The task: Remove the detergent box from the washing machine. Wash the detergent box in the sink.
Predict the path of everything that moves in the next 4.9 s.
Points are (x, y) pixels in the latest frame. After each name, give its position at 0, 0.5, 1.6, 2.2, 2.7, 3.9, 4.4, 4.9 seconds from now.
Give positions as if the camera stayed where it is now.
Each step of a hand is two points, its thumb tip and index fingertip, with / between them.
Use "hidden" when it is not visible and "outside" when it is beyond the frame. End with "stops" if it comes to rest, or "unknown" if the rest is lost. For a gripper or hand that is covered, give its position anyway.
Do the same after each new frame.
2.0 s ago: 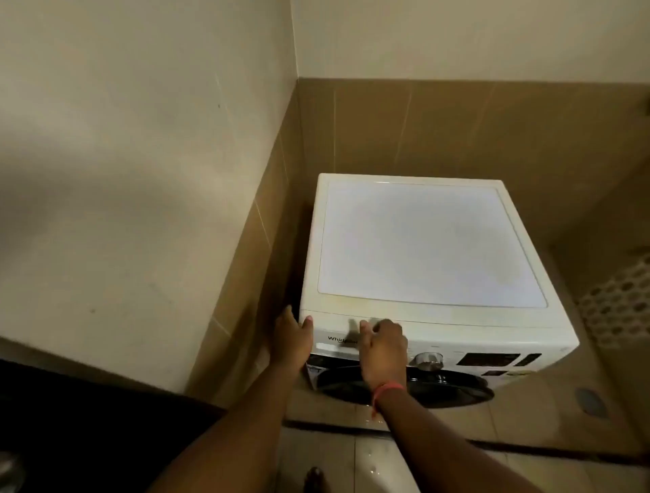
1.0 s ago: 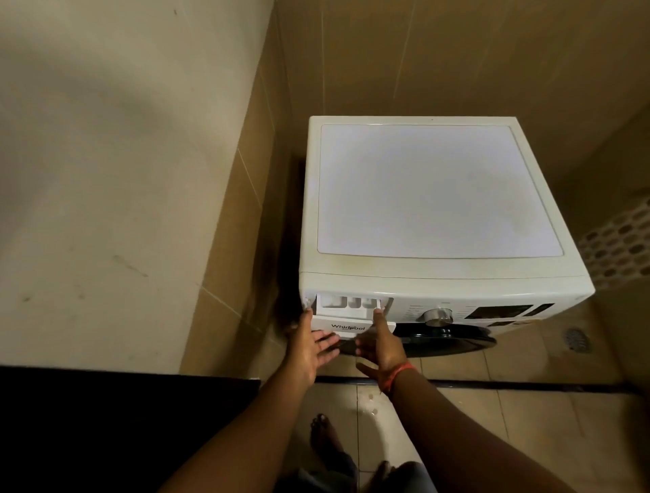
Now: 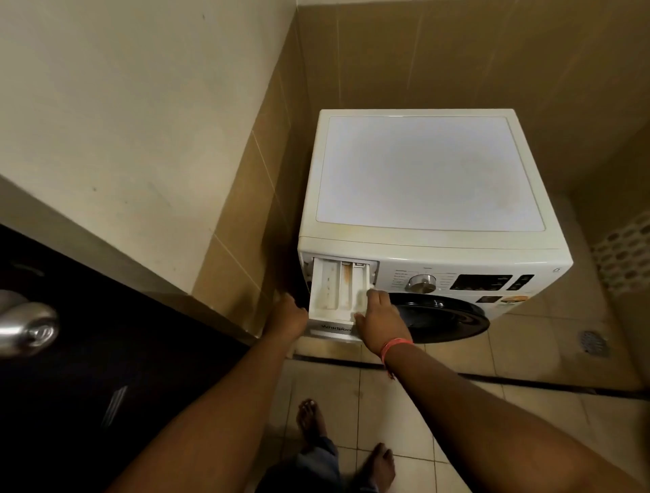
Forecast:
white plastic detergent drawer: (337, 297) (336, 295) (334, 311) (397, 370) outside outside outside outside
left hand: (303, 309)/(293, 299) (319, 294)/(310, 287) (309, 327)/(315, 301) (366, 389)/(370, 355) outside outside outside outside
right hand: (355, 313)/(367, 295) (335, 289)/(350, 262) (333, 321)/(350, 286) (414, 399)/(435, 351) outside outside outside outside

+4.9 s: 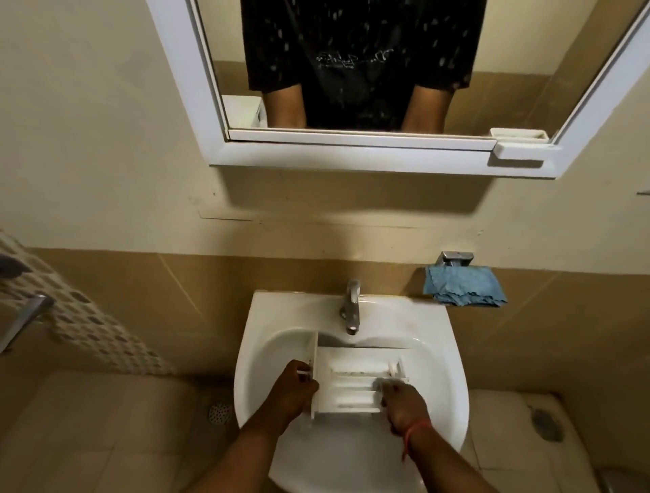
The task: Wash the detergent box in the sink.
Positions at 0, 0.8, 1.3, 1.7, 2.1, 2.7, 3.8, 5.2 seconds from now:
left hand: (317, 384)/(312, 372) (319, 381)/(313, 371) (320, 381)/(314, 364) (318, 370)/(312, 353) (318, 370)/(313, 355) (320, 370)/(314, 358) (318, 371)/(309, 362) (317, 374)/(310, 370)
right hand: (383, 378)/(376, 398) (355, 290)/(350, 280) (356, 335)/(357, 329) (313, 406)/(307, 377) (342, 389)/(351, 377) (346, 376)/(357, 382) (337, 381)/(336, 378) (363, 397)/(375, 382)

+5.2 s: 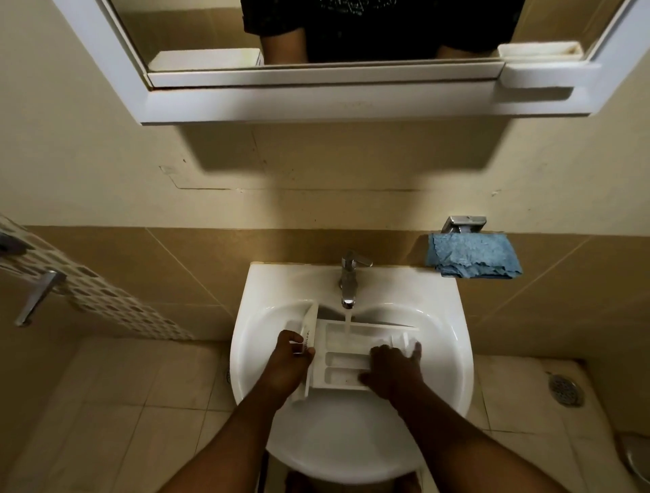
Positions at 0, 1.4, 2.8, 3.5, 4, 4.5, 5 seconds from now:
left hand: (311, 349)/(303, 345) (310, 349)/(300, 341) (315, 333)/(301, 321) stops
right hand: (361, 371)/(375, 355) (341, 358)/(345, 348) (343, 359)/(344, 350) (357, 351)/(364, 318) (395, 346)/(409, 325) (317, 318)/(313, 308) (312, 366)/(311, 329)

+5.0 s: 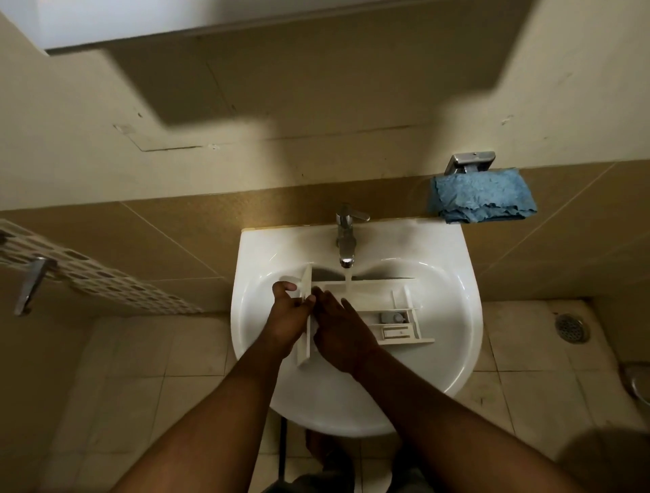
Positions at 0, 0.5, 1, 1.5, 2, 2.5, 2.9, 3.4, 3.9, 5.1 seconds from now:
right hand: (315, 329)/(310, 292) (327, 307)/(338, 316) (354, 277)/(350, 277) (315, 362)/(321, 323) (361, 305)/(374, 316) (368, 301)/(373, 303) (322, 286)/(318, 279) (339, 348)/(349, 320) (349, 281)/(344, 287) (340, 328)/(333, 317)

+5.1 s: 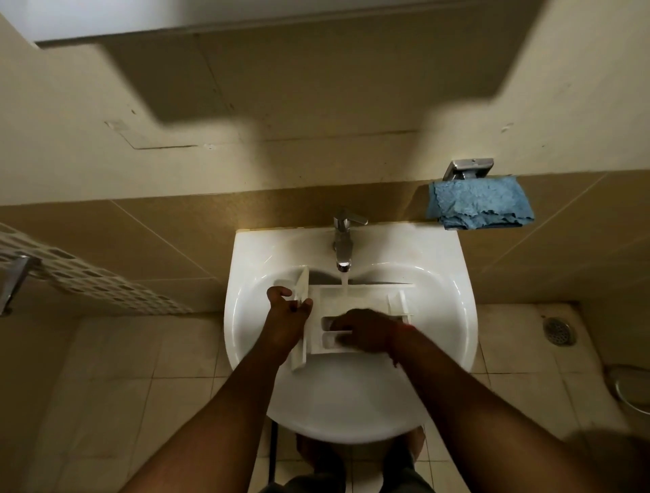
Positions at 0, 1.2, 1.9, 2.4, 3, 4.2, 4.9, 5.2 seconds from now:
white plastic detergent drawer: (351, 318) (351, 319) (353, 318) (350, 320) (333, 321) (335, 311) (336, 303) (337, 302)
left hand: (308, 300)/(290, 291) (307, 298)/(289, 292) (309, 300)/(291, 291) (305, 312)/(293, 303) (270, 326)/(256, 323) (303, 354)/(288, 359) (316, 318)/(308, 299) (315, 324)/(310, 302)
right hand: (336, 334)/(330, 322) (342, 271)/(338, 268) (339, 353)/(332, 319) (399, 338)/(407, 322) (390, 321)/(387, 312) (366, 307)/(372, 268) (351, 311)/(348, 283) (325, 329)/(344, 287)

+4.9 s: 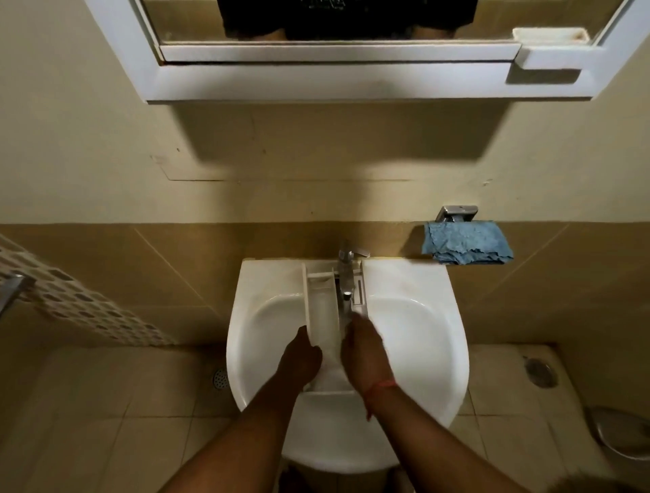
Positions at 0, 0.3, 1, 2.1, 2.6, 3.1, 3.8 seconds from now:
white plastic detergent drawer: (337, 330) (338, 329) (341, 329) (333, 337) (332, 334) (333, 334) (342, 350)
left hand: (319, 344)/(311, 326) (317, 350)/(312, 329) (318, 348)/(312, 330) (309, 354)/(305, 338) (306, 354)/(302, 339) (306, 355)/(304, 338) (322, 367)/(317, 358)
right hand: (353, 337)/(350, 311) (327, 355)/(345, 315) (334, 347)/(340, 314) (350, 350)/(350, 318) (342, 341)/(347, 307) (344, 389)/(345, 367) (374, 355)/(370, 335)

